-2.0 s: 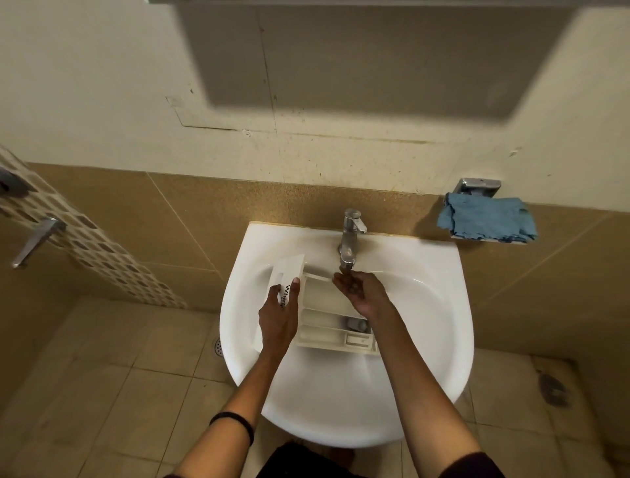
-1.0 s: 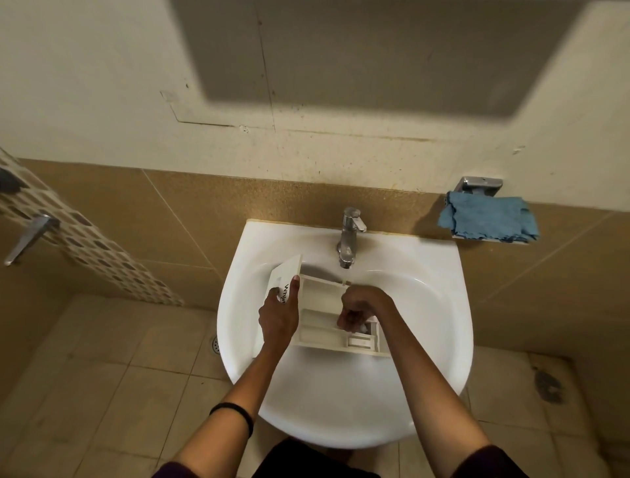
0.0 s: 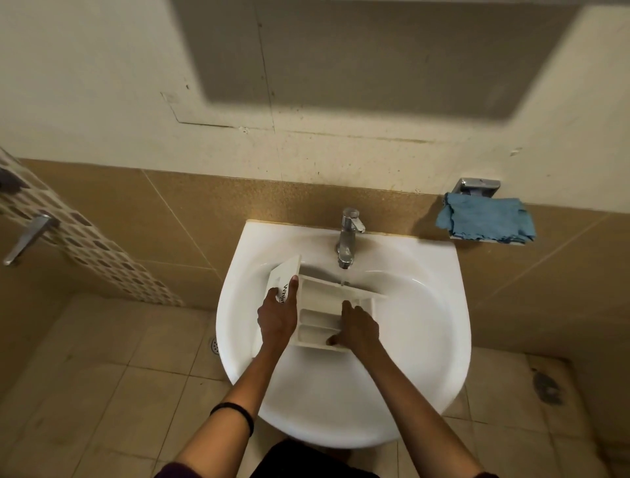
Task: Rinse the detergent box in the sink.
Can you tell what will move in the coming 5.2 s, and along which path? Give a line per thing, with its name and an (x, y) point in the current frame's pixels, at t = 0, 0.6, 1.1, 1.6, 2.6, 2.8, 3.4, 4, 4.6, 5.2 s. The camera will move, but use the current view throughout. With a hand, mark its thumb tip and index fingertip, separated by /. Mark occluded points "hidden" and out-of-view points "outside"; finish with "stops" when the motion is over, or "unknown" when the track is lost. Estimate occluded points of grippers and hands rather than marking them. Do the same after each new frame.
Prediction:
right hand: (327, 341)/(346, 309) (338, 336)/(353, 327) (347, 338)/(348, 341) (357, 347)/(357, 338) (352, 340)/(355, 336) (352, 349)/(357, 338) (368, 342)/(361, 340) (342, 274)/(337, 268) (364, 338)/(378, 332) (384, 346)/(377, 345)

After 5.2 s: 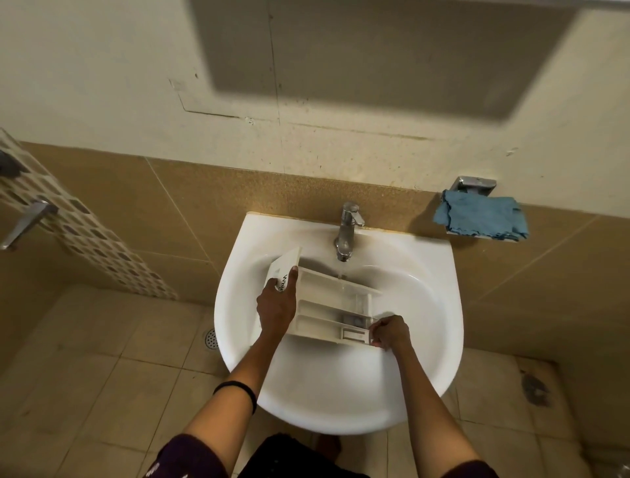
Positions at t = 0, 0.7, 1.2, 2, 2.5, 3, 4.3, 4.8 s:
left hand: (292, 268)/(277, 277) (292, 268)/(277, 277) (292, 268)/(277, 278) (293, 267)/(278, 277) (292, 268)/(277, 277) (295, 272)/(280, 278) (292, 272)/(282, 277) (276, 280)/(285, 279)
right hand: (378, 339)/(371, 338) (367, 343)/(372, 332) (367, 335)/(366, 327) (349, 336)/(358, 327) (368, 320)/(356, 321) (352, 275)/(346, 270) (364, 341)/(366, 330) (351, 267)/(341, 262)

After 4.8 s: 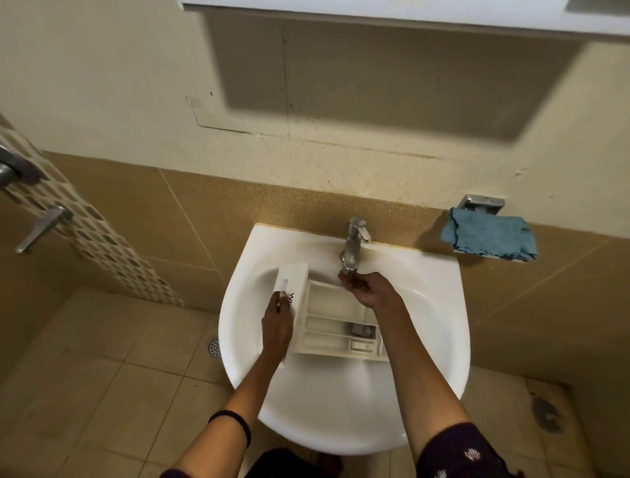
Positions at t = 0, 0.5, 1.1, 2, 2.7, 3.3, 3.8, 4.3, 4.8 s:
white plastic detergent drawer: (329, 319) (328, 320) (333, 320) (343, 327) (340, 327) (342, 328) (343, 328) (342, 328) (328, 325)
left hand: (281, 292)/(290, 291) (281, 290)/(288, 288) (302, 283)/(291, 287) (316, 289)/(307, 301) (287, 284)/(302, 302) (298, 291)/(303, 302) (291, 296)/(297, 309) (291, 296)/(296, 309) (278, 292)/(288, 301)
right hand: (357, 281)/(346, 276) (318, 287)/(308, 288) (285, 338)/(303, 325) (291, 346)/(307, 323) (354, 288)/(346, 281) (313, 289)/(315, 283) (321, 280)/(319, 282) (318, 281)/(317, 286) (345, 281)/(344, 271)

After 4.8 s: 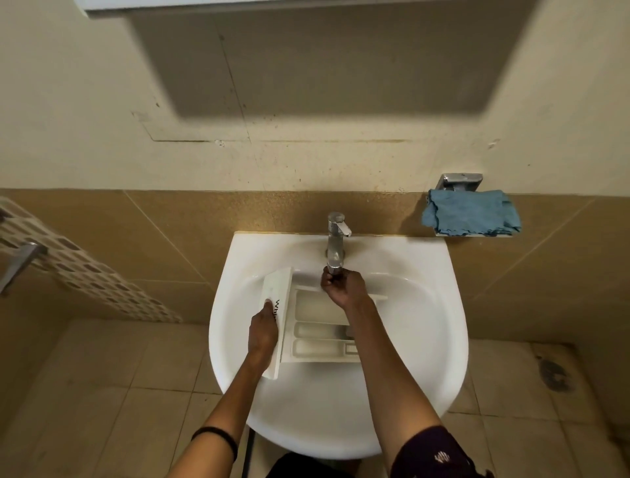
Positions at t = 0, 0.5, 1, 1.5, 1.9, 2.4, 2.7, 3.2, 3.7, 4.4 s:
white plastic detergent drawer: (321, 326) (322, 330) (334, 314) (336, 324) stops
left hand: (265, 301)/(277, 308) (265, 306)/(281, 322) (270, 286)/(294, 296) (286, 291)/(292, 292) (281, 285)/(297, 296) (277, 275)/(292, 296) stops
right hand: (332, 279)/(329, 269) (393, 305)/(392, 307) (387, 313)/(392, 311) (385, 271)/(371, 268) (340, 278)/(333, 271) (329, 290)/(317, 292) (302, 311)/(301, 310) (311, 300)/(317, 302) (346, 279)/(337, 278) (341, 296)/(331, 299)

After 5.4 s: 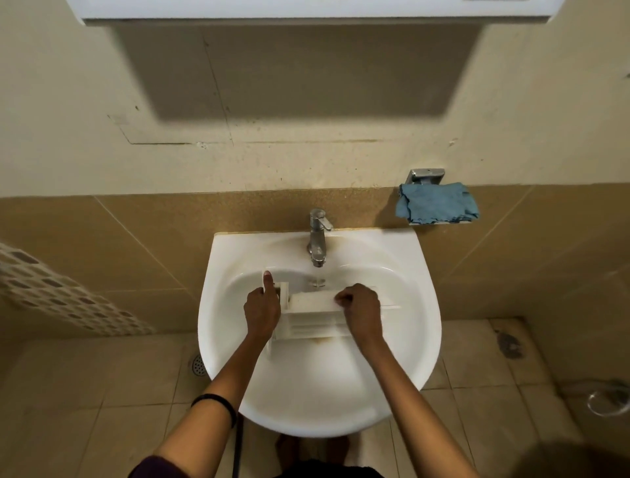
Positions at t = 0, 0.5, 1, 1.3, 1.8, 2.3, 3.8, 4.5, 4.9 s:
white plastic detergent drawer: (319, 311) (319, 312) (320, 312) (320, 309) (323, 312) (323, 313) (322, 329) (305, 324) (306, 324)
left hand: (264, 271)/(282, 293) (265, 271)/(281, 293) (263, 279)/(282, 292) (257, 282)/(279, 295) (257, 283)/(280, 296) (256, 282)/(275, 296) (269, 288)/(276, 303) (254, 307)/(260, 318) (259, 303)/(254, 308)
right hand: (351, 305)/(341, 301) (343, 304)/(333, 299) (334, 265)/(322, 257) (320, 277)/(314, 268) (294, 281)/(292, 283) (282, 298)/(288, 288) (303, 294)/(289, 295) (288, 292)/(281, 284) (315, 283)/(302, 279)

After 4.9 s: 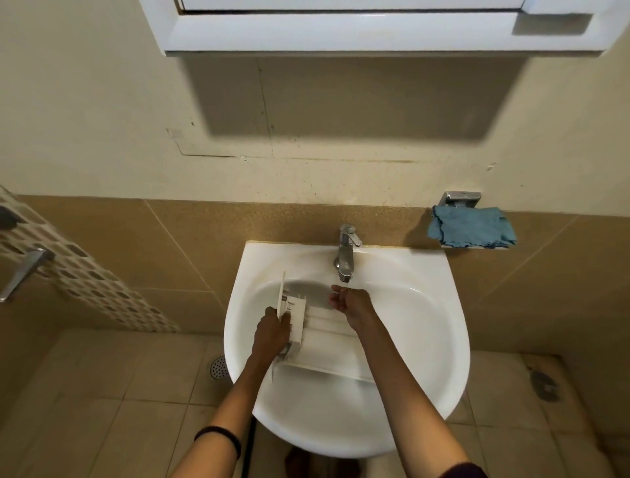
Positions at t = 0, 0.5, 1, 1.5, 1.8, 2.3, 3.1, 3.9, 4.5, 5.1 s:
white plastic detergent drawer: (329, 338) (328, 340) (328, 337) (329, 338) (330, 339) (332, 338) (332, 337) (333, 331) (333, 328) (331, 324)
left hand: (285, 312)/(279, 317) (302, 313)/(281, 313) (302, 314)/(281, 311) (309, 316)/(282, 314) (310, 316)/(284, 315) (309, 315)/(286, 316) (307, 315)/(285, 316) (304, 315)/(289, 310) (313, 322)/(289, 312) (276, 302)/(291, 308)
right hand: (341, 297)/(328, 293) (346, 296)/(348, 284) (356, 327)/(358, 322) (365, 338)/(352, 330) (367, 333)/(361, 330) (345, 293)/(339, 285) (357, 319)/(350, 318) (318, 296)/(305, 297) (351, 305)/(346, 303) (341, 289)/(341, 278)

